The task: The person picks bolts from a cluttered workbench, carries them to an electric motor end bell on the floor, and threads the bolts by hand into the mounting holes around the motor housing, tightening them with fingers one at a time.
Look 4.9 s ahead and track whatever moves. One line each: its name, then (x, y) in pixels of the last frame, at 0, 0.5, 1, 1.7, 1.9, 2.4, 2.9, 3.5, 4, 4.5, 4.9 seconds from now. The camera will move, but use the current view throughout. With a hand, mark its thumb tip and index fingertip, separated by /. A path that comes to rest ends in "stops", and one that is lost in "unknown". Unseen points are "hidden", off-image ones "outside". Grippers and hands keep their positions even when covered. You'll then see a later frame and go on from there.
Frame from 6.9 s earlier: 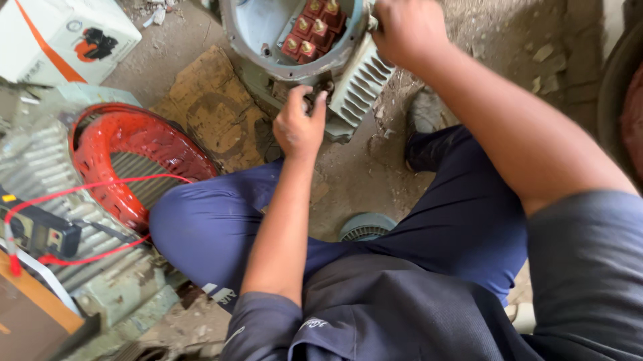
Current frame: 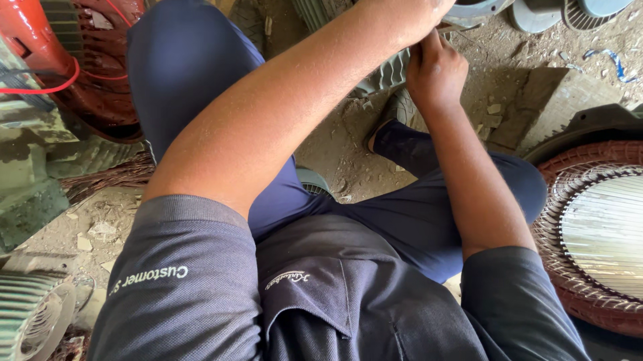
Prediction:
dark hex bolt: hidden hidden (415, 48) hidden hidden hidden (427, 57) hidden hidden hidden hidden
silver hex bolt: hidden hidden hidden (403, 68) (401, 54) (395, 50) (398, 55) hidden hidden hidden hidden
right hand: (418, 40)/(420, 37) (403, 37)/(415, 44) (409, 45)/(421, 48) (421, 78)/(427, 75) (465, 58)/(473, 57) (466, 12)/outside (471, 32)/(478, 27) (401, 58)/(405, 45) (396, 53)/(407, 51) stops

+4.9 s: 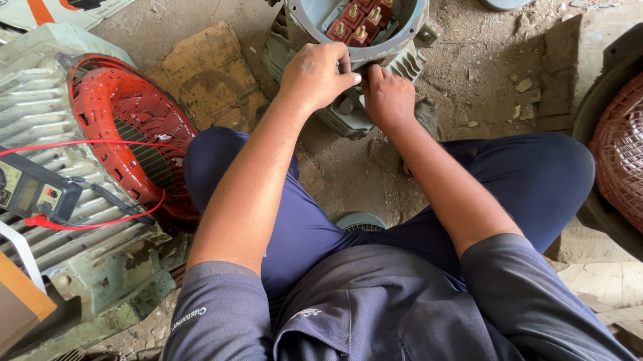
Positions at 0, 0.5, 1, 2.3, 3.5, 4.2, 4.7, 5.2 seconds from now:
left hand: (358, 78)/(342, 75) (358, 77)/(341, 71) (357, 74)/(340, 69) (354, 86)/(337, 81) (344, 90)/(327, 85) (341, 91)/(326, 85) (343, 93)/(327, 89) (348, 95)/(333, 88)

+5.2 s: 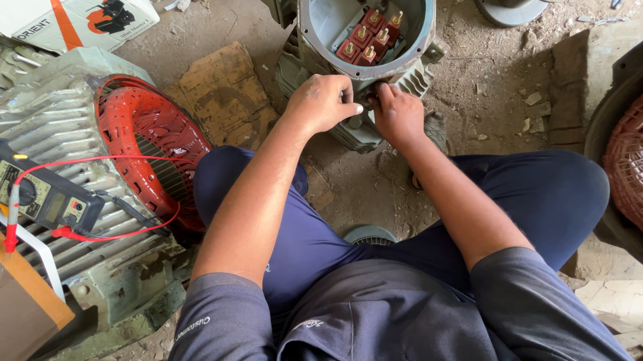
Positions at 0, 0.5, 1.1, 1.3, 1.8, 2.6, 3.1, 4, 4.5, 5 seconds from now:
left hand: (359, 111)/(344, 104) (360, 113)/(347, 105) (356, 114)/(342, 107) (359, 115)/(346, 106) (370, 118)/(358, 112) (360, 111)/(349, 107) (359, 114)/(349, 108) stops

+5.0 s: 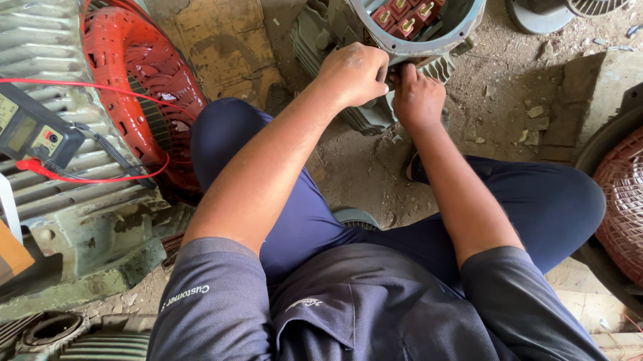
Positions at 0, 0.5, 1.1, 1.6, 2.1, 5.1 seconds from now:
left hand: (381, 89)/(374, 84) (377, 88)/(372, 82) (380, 89)/(373, 83) (382, 94)/(373, 87) (384, 99)/(378, 89) (391, 138)/(401, 110)

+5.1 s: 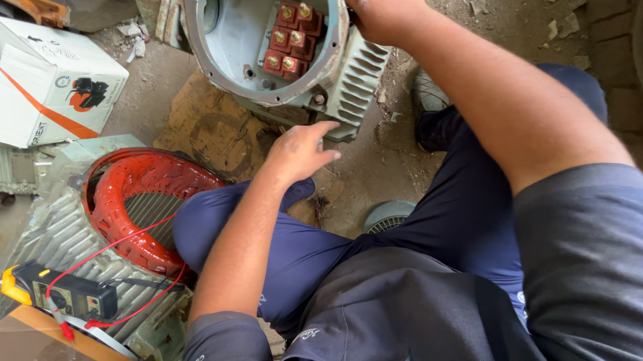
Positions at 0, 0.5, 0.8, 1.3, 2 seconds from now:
left hand: (336, 157)/(336, 123) (345, 136)/(350, 128) (343, 138)/(345, 134) (345, 132)/(346, 128) (353, 129)/(354, 124)

